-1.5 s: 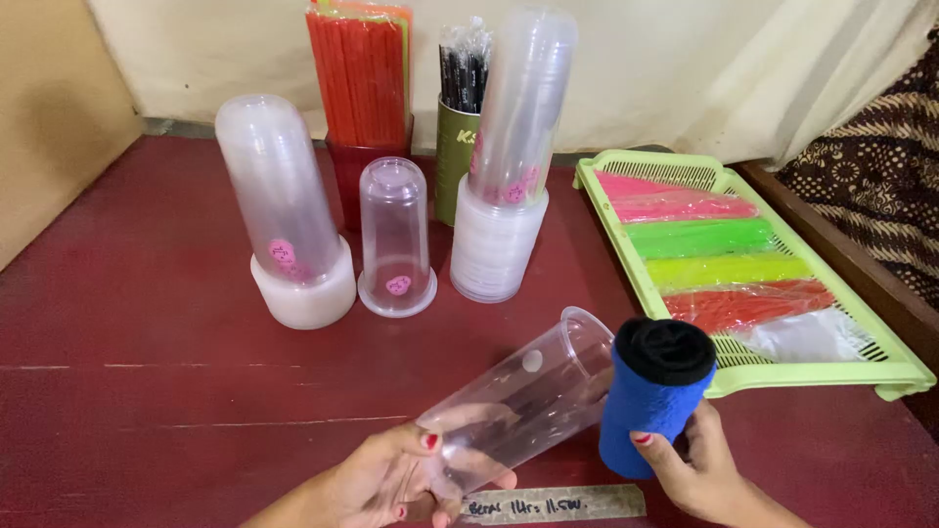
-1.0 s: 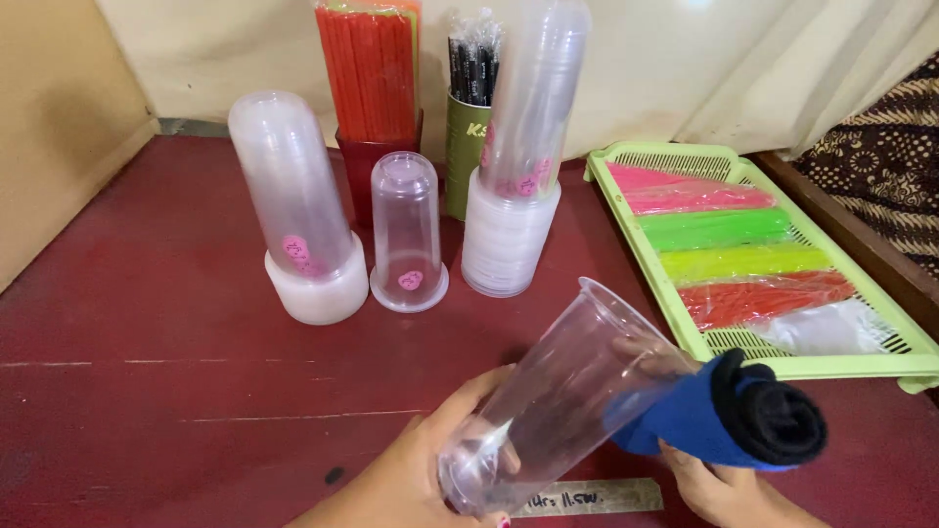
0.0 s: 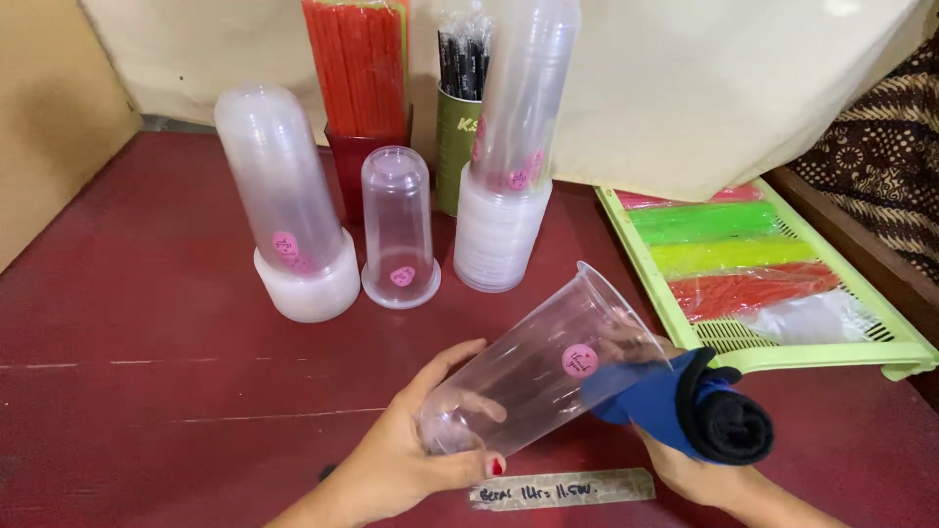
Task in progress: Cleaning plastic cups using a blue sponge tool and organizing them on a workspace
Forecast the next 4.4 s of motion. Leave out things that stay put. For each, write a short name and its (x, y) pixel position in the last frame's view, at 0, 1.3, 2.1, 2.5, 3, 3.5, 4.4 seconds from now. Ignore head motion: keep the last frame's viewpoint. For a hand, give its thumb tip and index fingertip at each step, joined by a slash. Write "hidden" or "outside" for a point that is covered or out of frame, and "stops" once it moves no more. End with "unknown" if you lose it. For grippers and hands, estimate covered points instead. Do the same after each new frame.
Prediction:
clear plastic cup with pink sticker: (546, 370) (540, 367) (533, 380) (534, 379) (526, 380) (545, 368) (556, 355)
rolled blue and black cleaning cloth: (678, 403) (672, 390) (658, 380) (660, 388) (635, 382) (676, 398) (690, 377)
left hand: (498, 466)/(483, 346) (490, 435)/(495, 358) (509, 474)/(487, 351) (501, 425)/(469, 343) (496, 473)/(478, 362) (488, 472)/(506, 373) (506, 460)/(495, 366)
right hand: (631, 417)/(637, 395) (632, 410)/(629, 367) (637, 400)/(622, 371) (635, 414)/(626, 397) (621, 409)/(628, 412) (639, 409)/(633, 366) (651, 392)/(637, 353)

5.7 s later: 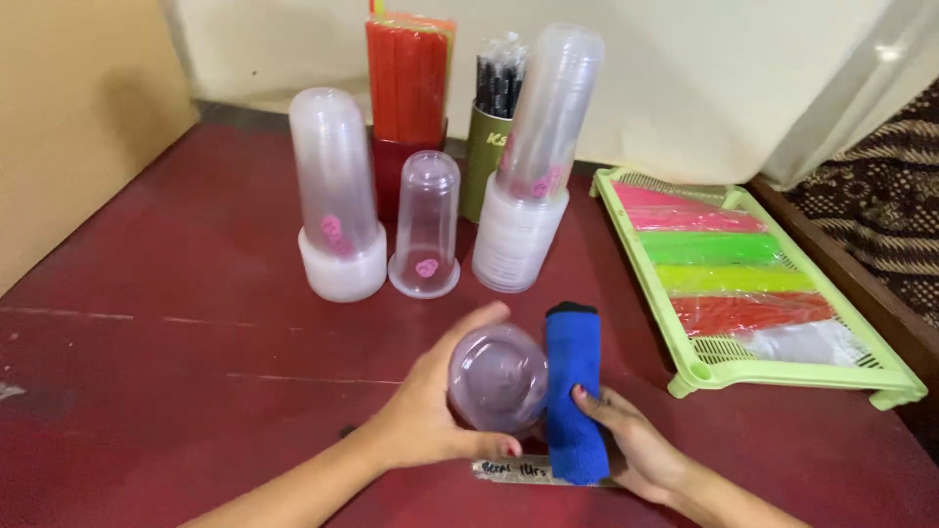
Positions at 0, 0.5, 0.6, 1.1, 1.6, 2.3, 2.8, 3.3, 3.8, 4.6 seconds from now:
clear plastic cup with pink sticker: (499, 378) (561, 359) (567, 365) (499, 304) (489, 344) (520, 346) (507, 327) (486, 316) (476, 323) (478, 334)
rolled blue and black cleaning cloth: (574, 393) (590, 411) (588, 417) (618, 357) (604, 380) (415, 476) (605, 282) (616, 337) (594, 347) (596, 352)
left hand: (515, 453)/(499, 308) (523, 461)/(497, 323) (525, 460)/(495, 324) (484, 381)/(448, 283) (494, 403)/(492, 318) (492, 415)/(508, 327) (491, 389)/(437, 284) (411, 340)/(400, 263) (448, 369)/(396, 265) (431, 382)/(394, 277)
right hand: (575, 391)/(560, 397) (599, 395)/(553, 379) (599, 406)/(549, 387) (616, 352)/(587, 349) (622, 397)/(633, 332) (467, 477)/(411, 463) (623, 308)/(618, 258) (632, 346)/(630, 311) (601, 338)/(583, 335) (600, 339)/(590, 360)

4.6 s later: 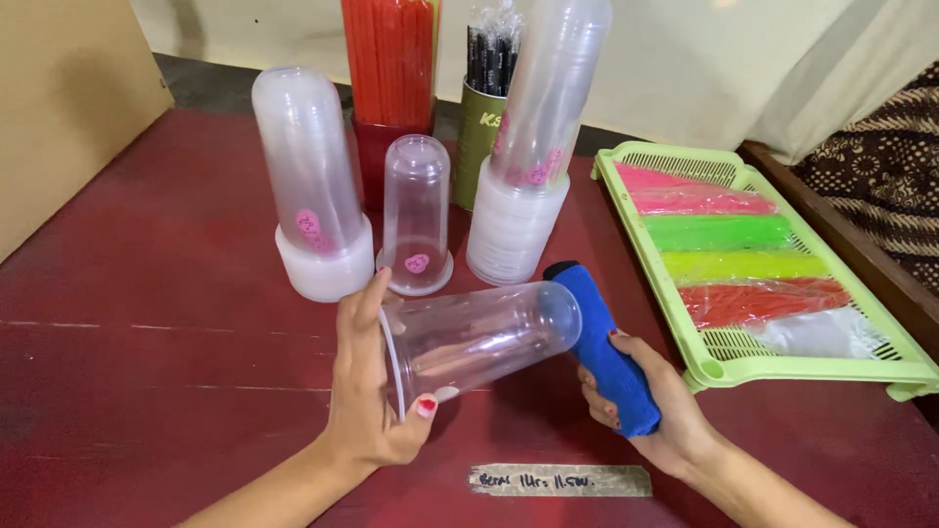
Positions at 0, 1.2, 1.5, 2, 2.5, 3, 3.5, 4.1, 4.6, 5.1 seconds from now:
clear plastic cup with pink sticker: (478, 340) (493, 357) (490, 346) (486, 342) (456, 300) (465, 299) (469, 273) (585, 347) (595, 330) (650, 307)
rolled blue and black cleaning cloth: (605, 349) (591, 356) (606, 347) (601, 358) (620, 302) (626, 286) (648, 314) stops
clear plastic cup with pink sticker: (415, 214) (415, 214) (415, 214) (415, 214) (415, 214) (415, 214) (415, 214) (415, 214) (415, 214) (459, 251)
left hand: (426, 397)/(383, 276) (456, 411)/(415, 293) (453, 412)/(406, 284) (454, 392)/(417, 276) (405, 329)/(355, 231) (385, 323)/(363, 238) (346, 295)/(378, 254) (457, 380)/(465, 287) (464, 342)/(439, 285) (438, 330)/(456, 306)
right hand: (608, 336)/(597, 357) (596, 339)/(584, 355) (617, 337)/(594, 342) (603, 335)/(589, 360) (634, 327)/(653, 299) (639, 305)/(633, 317) (590, 332)/(605, 288) (560, 405)/(584, 312) (569, 385)/(602, 304) (616, 381)/(659, 272)

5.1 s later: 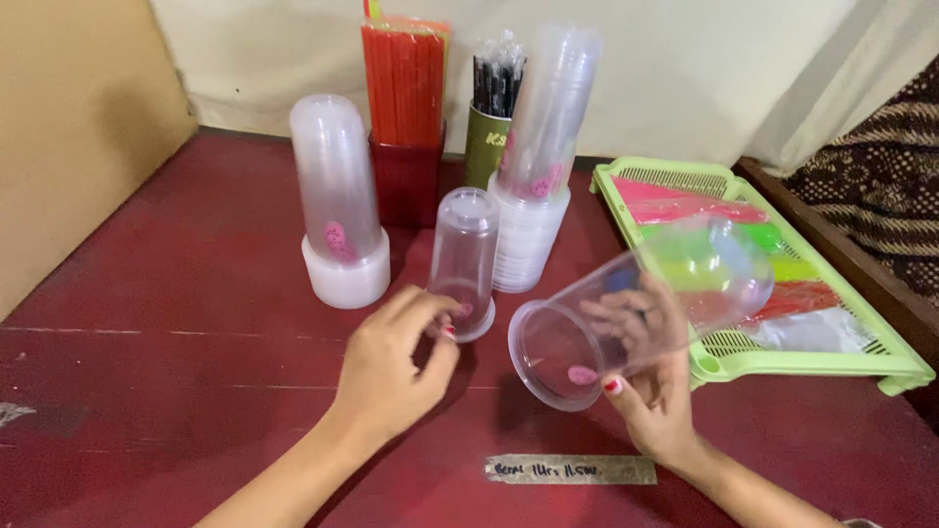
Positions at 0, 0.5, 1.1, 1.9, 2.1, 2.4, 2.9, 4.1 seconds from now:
clear plastic cup with pink sticker: (638, 311) (495, 140) (463, 277) (504, 269) (504, 267) (498, 269) (477, 237) (472, 293)
clear plastic cup with pink sticker: (464, 264) (448, 264) (460, 284) (500, 276) (500, 272) (495, 272) (475, 240) (471, 296)
left hand: (445, 336)/(461, 314) (384, 282)/(389, 241) (439, 369)/(425, 261) (461, 374)/(425, 262) (469, 371)/(428, 264) (468, 366)/(430, 269) (468, 344)/(430, 270) (418, 311)/(429, 339)
right hand: (608, 379)/(647, 280) (485, 215)/(541, 127) (465, 318)/(492, 251) (520, 314)/(530, 267) (519, 315)/(527, 268) (513, 317)/(526, 268) (511, 289)/(471, 291) (487, 313)/(489, 347)

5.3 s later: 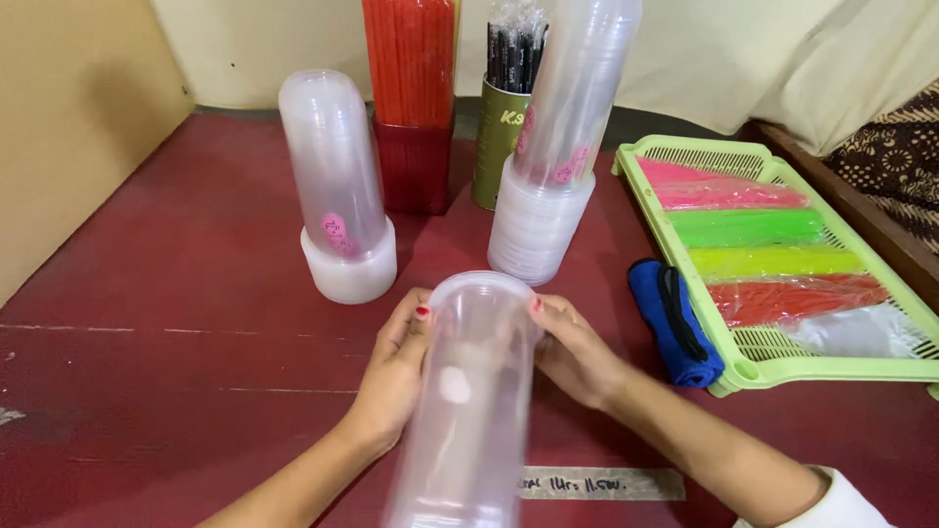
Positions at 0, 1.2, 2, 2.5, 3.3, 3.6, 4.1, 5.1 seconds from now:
clear plastic cup with pink sticker: (467, 403) (424, 384) (409, 366) (448, 407) (512, 390) (506, 383) (522, 390) (506, 390)
clear plastic cup with pink sticker: (467, 400) (429, 386) (414, 368) (450, 402) (512, 385) (506, 379) (522, 386) (506, 385)
left hand: (427, 305)/(447, 327) (442, 364)/(464, 342) (432, 326)/(457, 323) (413, 294)/(432, 324) (484, 406)/(490, 368) (484, 398)/(498, 375) (509, 406)/(514, 419) (505, 418)/(519, 386)
right hand: (530, 307)/(521, 330) (517, 397)/(469, 371) (488, 379)/(463, 364) (520, 297)/(494, 299) (587, 417)/(573, 371) (568, 407)/(558, 374) (595, 416)/(581, 417) (563, 414)/(555, 389)

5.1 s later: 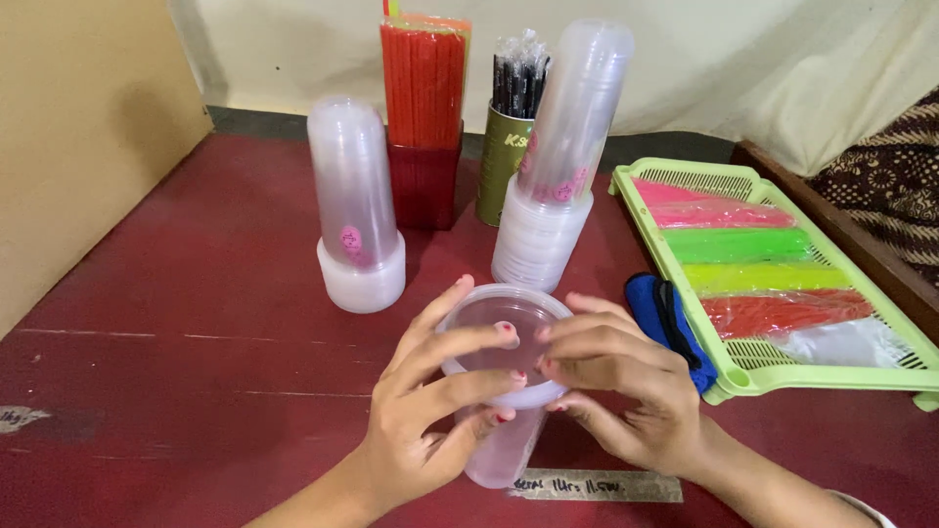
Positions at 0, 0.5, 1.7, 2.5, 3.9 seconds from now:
clear plastic cup with pink sticker: (505, 384) (512, 383) (517, 372) (524, 378) (503, 365)
clear plastic cup with pink sticker: (505, 380) (512, 379) (517, 367) (524, 374) (503, 361)
left hand: (504, 409)/(517, 380) (488, 409)/(510, 391) (510, 400)/(504, 322) (508, 400)/(508, 402) (483, 387)/(490, 378)
right hand: (557, 407)/(550, 384) (546, 423)/(545, 396) (564, 384)/(542, 357) (556, 410)/(559, 407) (546, 411)/(541, 368)

